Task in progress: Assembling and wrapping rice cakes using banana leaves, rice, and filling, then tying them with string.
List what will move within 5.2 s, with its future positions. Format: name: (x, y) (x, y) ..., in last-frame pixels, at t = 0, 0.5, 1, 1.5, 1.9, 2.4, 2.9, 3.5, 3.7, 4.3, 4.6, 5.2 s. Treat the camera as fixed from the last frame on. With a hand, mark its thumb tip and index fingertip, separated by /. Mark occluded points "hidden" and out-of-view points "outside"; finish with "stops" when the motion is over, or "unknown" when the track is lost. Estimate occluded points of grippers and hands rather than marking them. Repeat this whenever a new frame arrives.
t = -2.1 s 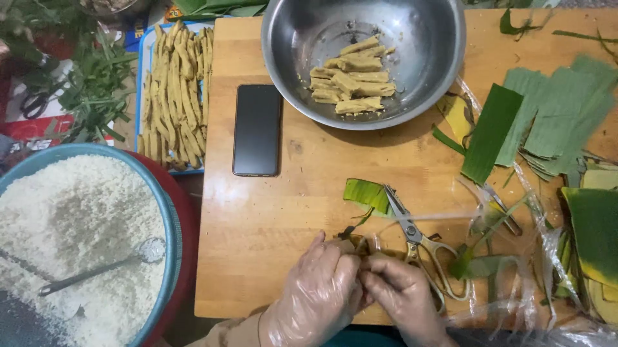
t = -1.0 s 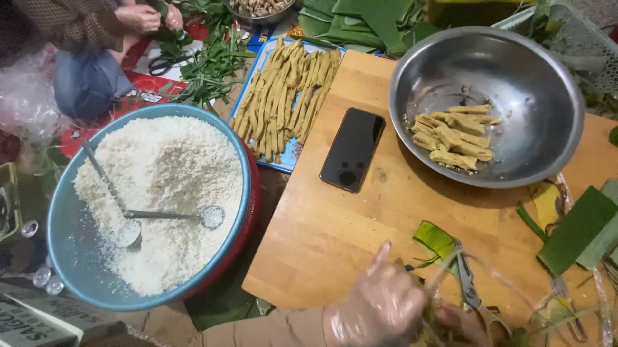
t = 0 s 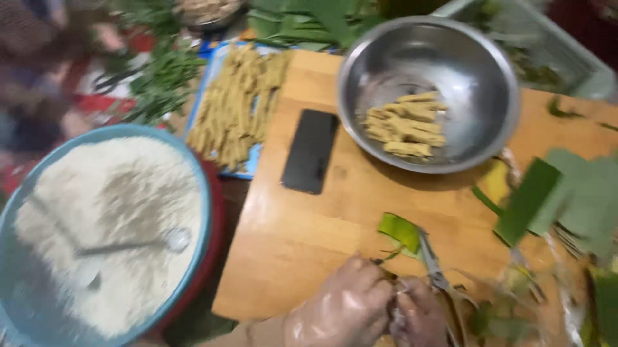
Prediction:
banana-leaf rice cake roll: (388, 289) (391, 286) (384, 275) (393, 278) (399, 280) (395, 280) (379, 261) (370, 263) (366, 263) (382, 263) (370, 268) (370, 281)
large gold-handled scissors: (442, 283) (442, 283) (442, 283) (442, 283) (442, 283) (442, 283) (442, 283) (442, 283) (442, 283) (442, 283) (442, 283) (459, 292)
small metal thread snips: (526, 272) (526, 272) (526, 272) (526, 272) (526, 272) (526, 272) (518, 256) (424, 286) (391, 297) (439, 241) (493, 240) (493, 240)
clear plastic string: (398, 291) (403, 319) (383, 288) (376, 281) (388, 258) (395, 275) (383, 265) (344, 235) (347, 236) (422, 223) (468, 198) (468, 198)
left hand: (388, 301)/(379, 295) (375, 284)/(371, 286) (377, 289)/(370, 288) (392, 298)/(380, 303) (389, 310)/(396, 292) (387, 298)/(379, 291) (353, 258)/(356, 238) (343, 246)/(342, 249) (344, 246)/(347, 250) (376, 275)/(378, 253) (391, 291)/(392, 242) (388, 299)/(381, 249)
right hand: (399, 294)/(394, 288) (450, 313)/(464, 292) (384, 305)/(387, 300) (390, 299)/(388, 295) (390, 303)/(383, 303) (381, 304)/(380, 314) (520, 262)/(527, 261) (516, 343)/(512, 333) (383, 298)/(377, 289) (424, 232)/(423, 229) (453, 295)/(464, 266) (457, 325)/(460, 303)

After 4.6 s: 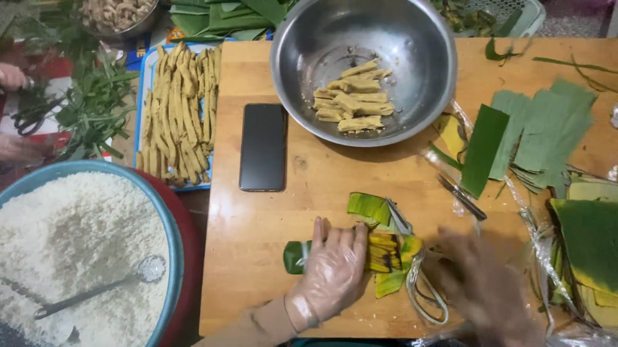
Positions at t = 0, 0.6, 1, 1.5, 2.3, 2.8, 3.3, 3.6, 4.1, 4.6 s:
banana-leaf rice cake roll: (348, 254) (343, 275) (342, 271) (348, 291) (357, 284) (349, 293) (348, 288) (349, 282) (348, 289) (342, 281)
large gold-handled scissors: (415, 249) (433, 255) (403, 289) (399, 294) (418, 243) stops
left hand: (373, 271)/(364, 224) (364, 288)/(348, 239) (351, 273)/(363, 262) (369, 299)/(380, 286) (361, 309)/(363, 253) (368, 308)/(351, 254) (356, 288)/(352, 256) (361, 297)/(351, 256) (347, 304)/(351, 254) (339, 292)/(346, 266)
right hand: (431, 261)/(437, 230) (442, 286)/(441, 264) (411, 331)/(393, 265) (401, 334)/(392, 280) (392, 295)/(379, 262) (385, 291)/(374, 277) (385, 304)/(376, 279) (385, 305)/(378, 279) (357, 295)/(361, 279) (357, 292)/(357, 274)

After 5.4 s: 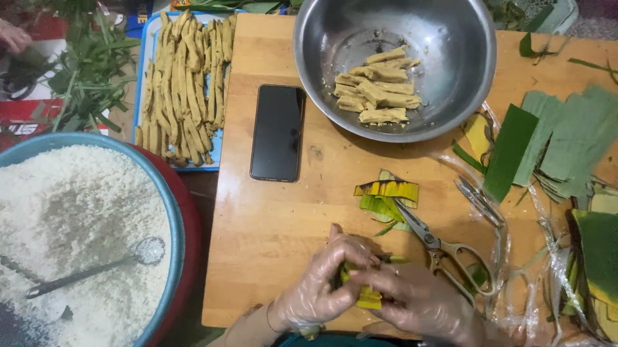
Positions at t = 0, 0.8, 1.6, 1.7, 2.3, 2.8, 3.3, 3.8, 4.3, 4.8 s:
banana-leaf rice cake roll: (361, 281) (366, 278) (341, 273) (341, 273) (359, 284) (360, 276) (357, 274) (359, 271) (347, 268) (350, 267)
dark green banana leaf strip: (510, 152) (539, 144) (369, 282) (369, 282) (367, 285) (370, 278) (367, 280) (368, 277) (352, 278) (350, 277)
green banana leaf strip: (540, 135) (540, 135) (540, 135) (540, 135) (540, 135) (540, 135) (540, 135) (542, 146) (362, 258) (364, 259)
left hand: (359, 281)/(367, 268) (367, 295)/(362, 267) (357, 279)/(349, 266) (357, 279)/(347, 266) (363, 319)/(367, 248) (377, 293)/(377, 262) (375, 293)/(371, 261) (373, 290)/(370, 261) (342, 287)/(376, 252) (337, 283)/(384, 245)
right hand: (371, 306)/(356, 278) (501, 170)/(538, 165) (373, 311)/(366, 288) (369, 312)/(368, 285) (349, 298)/(348, 260) (386, 290)/(390, 290) (486, 210)/(479, 228) (534, 168)/(540, 166) (391, 290)/(395, 257) (376, 293)/(369, 269)

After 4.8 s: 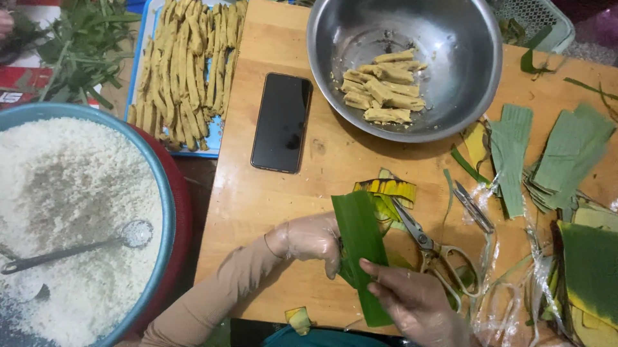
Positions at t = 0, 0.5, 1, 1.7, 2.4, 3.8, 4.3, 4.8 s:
banana-leaf rice cake roll: (346, 262) (349, 261) (356, 261) (358, 258) (364, 261) (385, 249) (391, 252) (385, 236)
green banana leaf strip: (365, 254) (359, 250) (361, 261) (368, 257) (375, 264) (394, 249) (396, 254) (391, 236)
clear plastic string: (491, 256) (491, 256) (491, 256) (496, 254) (502, 250) (372, 244) (379, 253) (365, 245)
left hand: (332, 278)/(380, 243) (333, 275)/(323, 257) (340, 268)/(363, 220) (377, 274)/(371, 242) (384, 278)/(374, 245) (395, 256)/(384, 230) (412, 257)/(391, 235) (397, 246)/(383, 221)
right hand: (371, 289)/(367, 265) (365, 293)/(352, 246) (347, 281)/(345, 247) (482, 250)/(482, 239) (510, 174)/(507, 173) (395, 219)/(388, 214) (388, 276)/(404, 237) (404, 248)/(405, 222)

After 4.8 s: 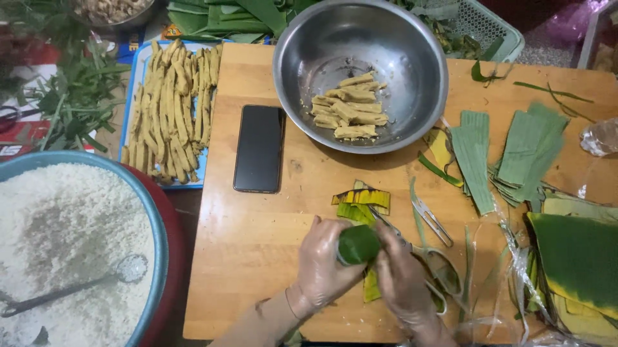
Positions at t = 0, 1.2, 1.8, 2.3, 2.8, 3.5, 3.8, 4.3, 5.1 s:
banana-leaf rice cake roll: (357, 246) (364, 276) (359, 270) (348, 271) (354, 270) (353, 271) (352, 266) (354, 269) (347, 268)
green banana leaf strip: (359, 244) hidden hidden (348, 271) (354, 270) (353, 271) (353, 270) (354, 269) (347, 268)
clear plastic string: (342, 256) (390, 294) (390, 252) (401, 250) (395, 257) (401, 256) (416, 255) (407, 264) (385, 260)
left hand: (369, 254)/(354, 231) (369, 286)/(370, 255) (360, 266)/(358, 253) (342, 265)/(348, 266) (348, 270)/(350, 270) (358, 270)/(352, 274) (364, 272)/(354, 273) (354, 265)/(352, 264) (356, 281)/(361, 278)
right hand: (382, 257)/(380, 231) (361, 293)/(361, 294) (360, 268)/(361, 264) (354, 291)/(356, 286) (363, 295)/(368, 297) (354, 285)/(355, 275) (356, 283)/(355, 281) (352, 304)/(357, 294) (356, 276)/(358, 273)

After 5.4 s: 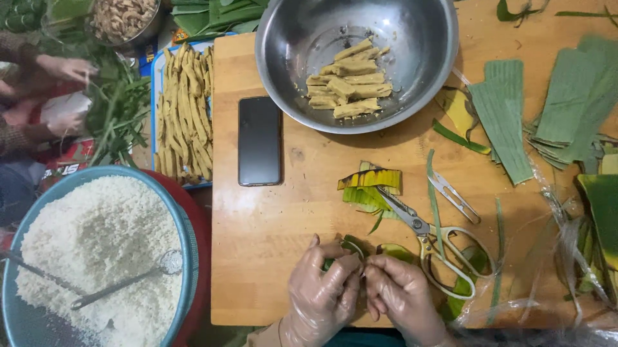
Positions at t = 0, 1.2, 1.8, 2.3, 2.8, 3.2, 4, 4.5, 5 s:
banana-leaf rice cake roll: (344, 254) (352, 257) (337, 264) (350, 261) (352, 261) (355, 258) (359, 260) (363, 259) (309, 233)
small metal thread snips: (454, 198) (454, 198) (454, 198) (454, 198) (454, 198) (454, 198) (454, 198) (454, 198) (441, 189)
green banana leaf strip: (344, 254) (352, 257) (337, 264) (350, 261) (352, 261) (355, 258) (359, 260) (346, 253) (331, 244)
clear plastic string: (359, 254) (373, 291) (358, 279) (362, 265) (375, 280) (367, 271) (371, 282) (371, 274) (323, 240)
left hand: (355, 267)/(356, 263) (353, 268)/(349, 260) (352, 285)/(359, 281) (354, 276)/(352, 269) (342, 260)/(338, 261) (359, 278)/(350, 272) (364, 284)/(367, 269) (358, 283)/(359, 279) (300, 235)/(304, 198)
right hand: (369, 272)/(363, 276) (394, 304)/(387, 304) (361, 290)/(360, 278) (368, 270)/(371, 275) (405, 323)/(394, 313) (365, 285)/(357, 280) (374, 280)/(372, 287) (374, 280)/(378, 281) (448, 198)/(451, 183)

